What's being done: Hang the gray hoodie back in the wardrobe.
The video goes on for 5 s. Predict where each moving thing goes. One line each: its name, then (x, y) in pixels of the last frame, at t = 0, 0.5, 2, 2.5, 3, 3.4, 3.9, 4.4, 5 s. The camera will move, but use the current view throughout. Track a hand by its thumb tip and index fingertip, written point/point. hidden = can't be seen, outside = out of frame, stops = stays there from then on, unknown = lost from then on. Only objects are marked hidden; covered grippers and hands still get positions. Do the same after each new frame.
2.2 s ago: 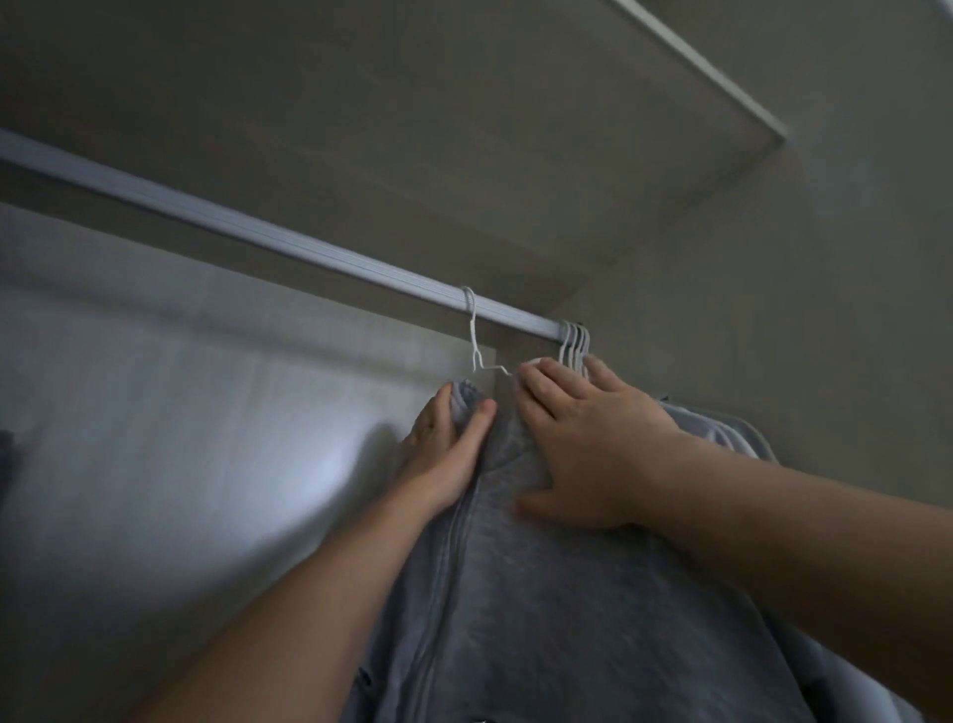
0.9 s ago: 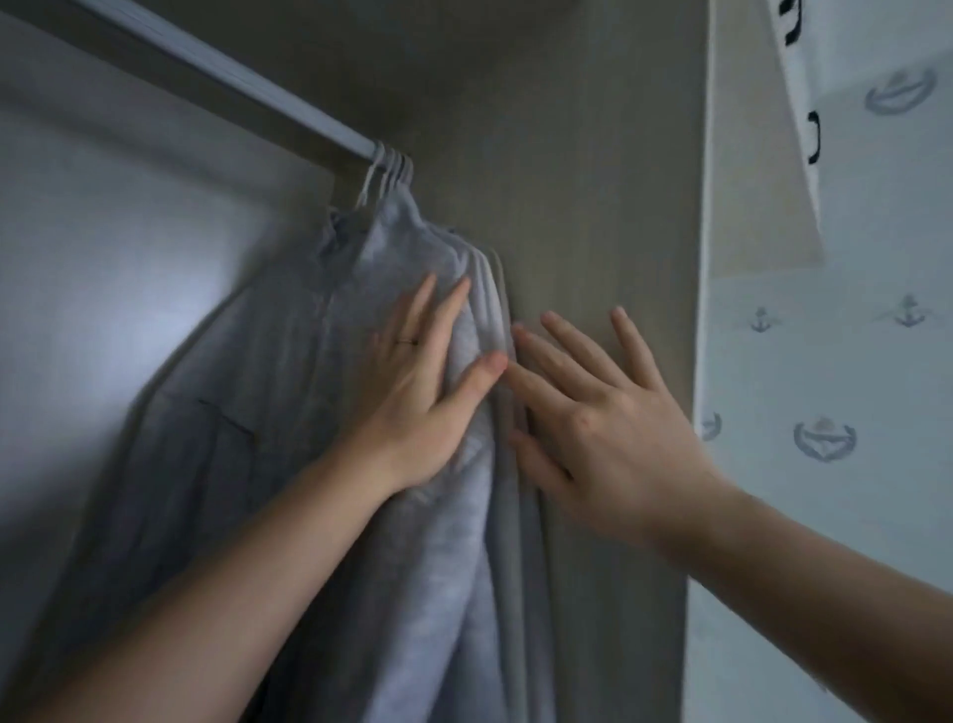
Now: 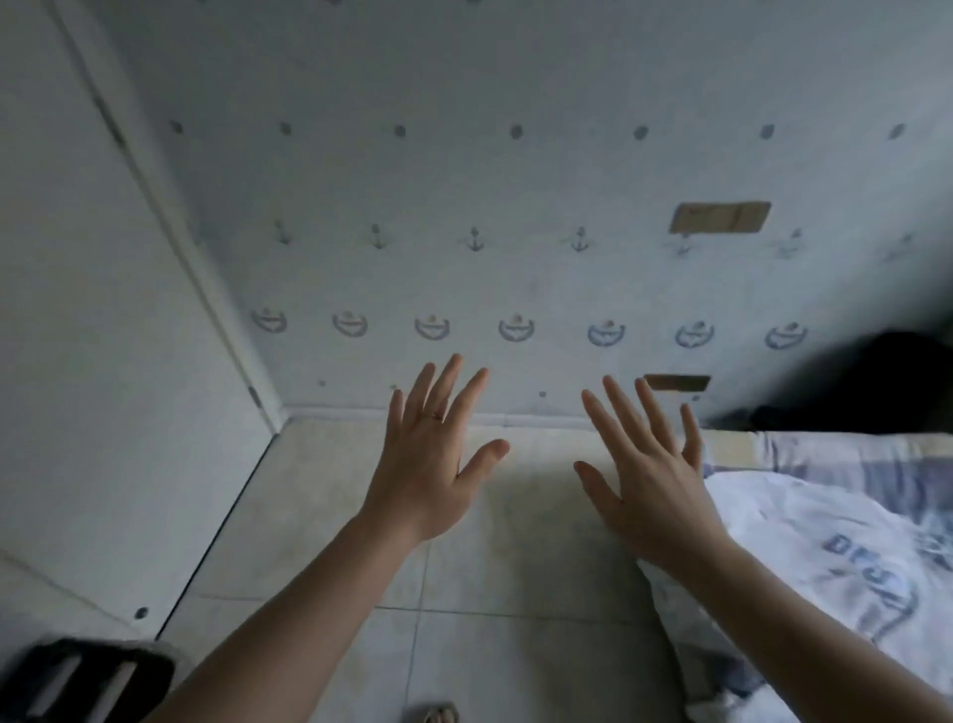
light gray hoodie with blue letters on a hanger: (834, 574) (834, 574) (834, 574) (823, 588) (839, 558) (857, 499) (927, 552) outside outside
left hand: (499, 436)/(484, 367) (679, 400)/(676, 372) (879, 512)/(882, 499) (884, 525)/(884, 516) (910, 505)/(892, 483) outside/(932, 444) outside outside unknown
right hand: (575, 461)/(585, 394) (734, 439)/(770, 411) (952, 568)/outside (944, 596)/outside outside outside outside outside unknown

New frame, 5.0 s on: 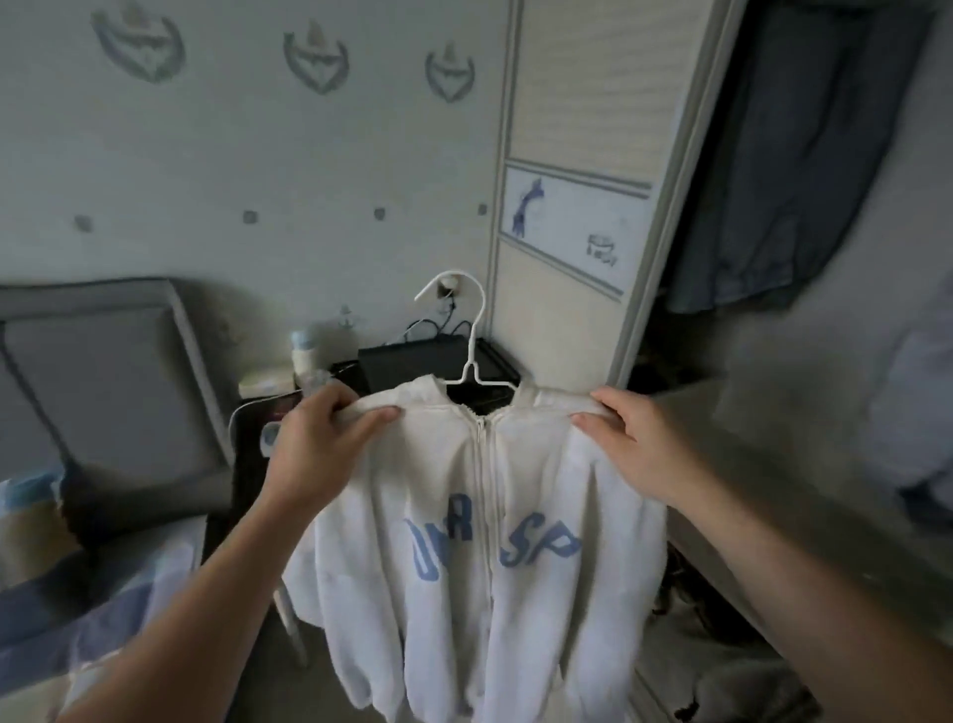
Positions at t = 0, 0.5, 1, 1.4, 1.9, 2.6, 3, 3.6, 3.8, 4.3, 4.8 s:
light gray hoodie with blue letters on a hanger: (484, 559) (634, 331) (875, 155) outside outside outside outside outside outside outside outside
left hand: (397, 407)/(361, 421) (602, 188)/(582, 200) outside/(810, 6) outside outside outside outside outside outside outside outside
right hand: (572, 414)/(595, 429) (791, 196)/(811, 223) outside outside outside outside outside outside outside outside outside

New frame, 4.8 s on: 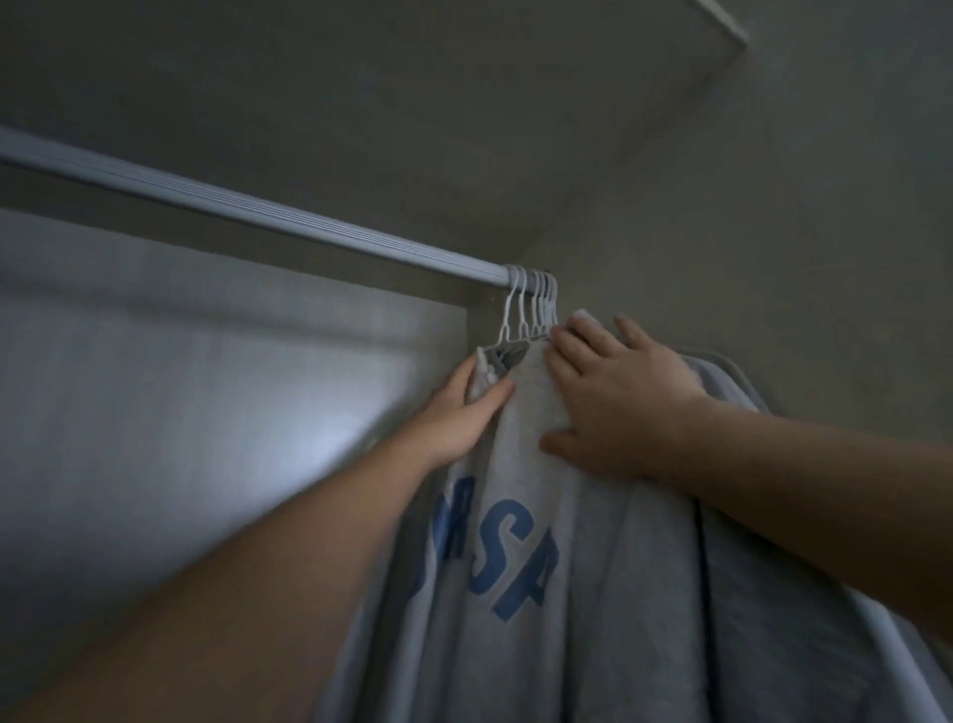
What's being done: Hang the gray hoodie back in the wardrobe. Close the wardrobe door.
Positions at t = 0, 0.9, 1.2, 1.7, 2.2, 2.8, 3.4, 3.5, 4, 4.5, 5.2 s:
light gray hoodie with blue letters on a hanger: (521, 574) hidden hidden (420, 385) stops
left hand: (521, 374)/(493, 352) outside outside outside outside outside outside outside outside unknown
right hand: (531, 426)/(542, 331) outside outside (23, 297)/outside outside outside outside outside outside/(25, 79) unknown

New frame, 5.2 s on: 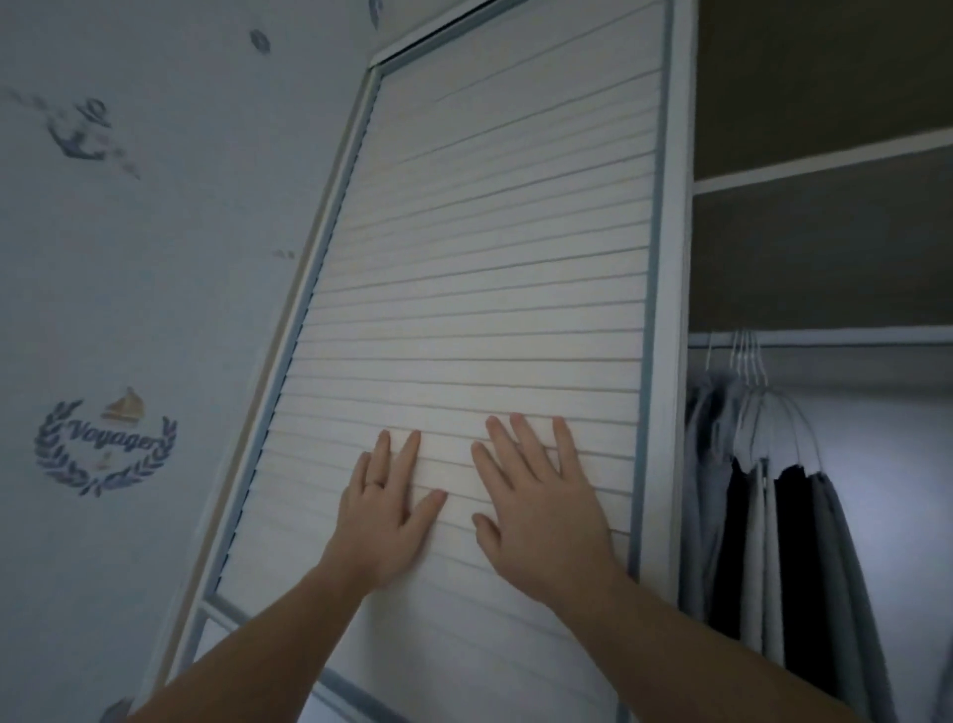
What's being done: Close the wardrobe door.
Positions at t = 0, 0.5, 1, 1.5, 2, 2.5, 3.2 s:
white slatted sliding wardrobe door: (462, 388) (471, 412) (540, 437) (688, 486) (918, 579) outside outside
left hand: (439, 488)/(412, 431) (453, 496)/(421, 440) (539, 517)/(496, 456) (711, 563)/(646, 485) outside/(897, 531) outside outside
right hand: (476, 514)/(484, 444) (490, 534)/(504, 453) (596, 557)/(602, 461) (824, 615)/(811, 491) outside outside outside

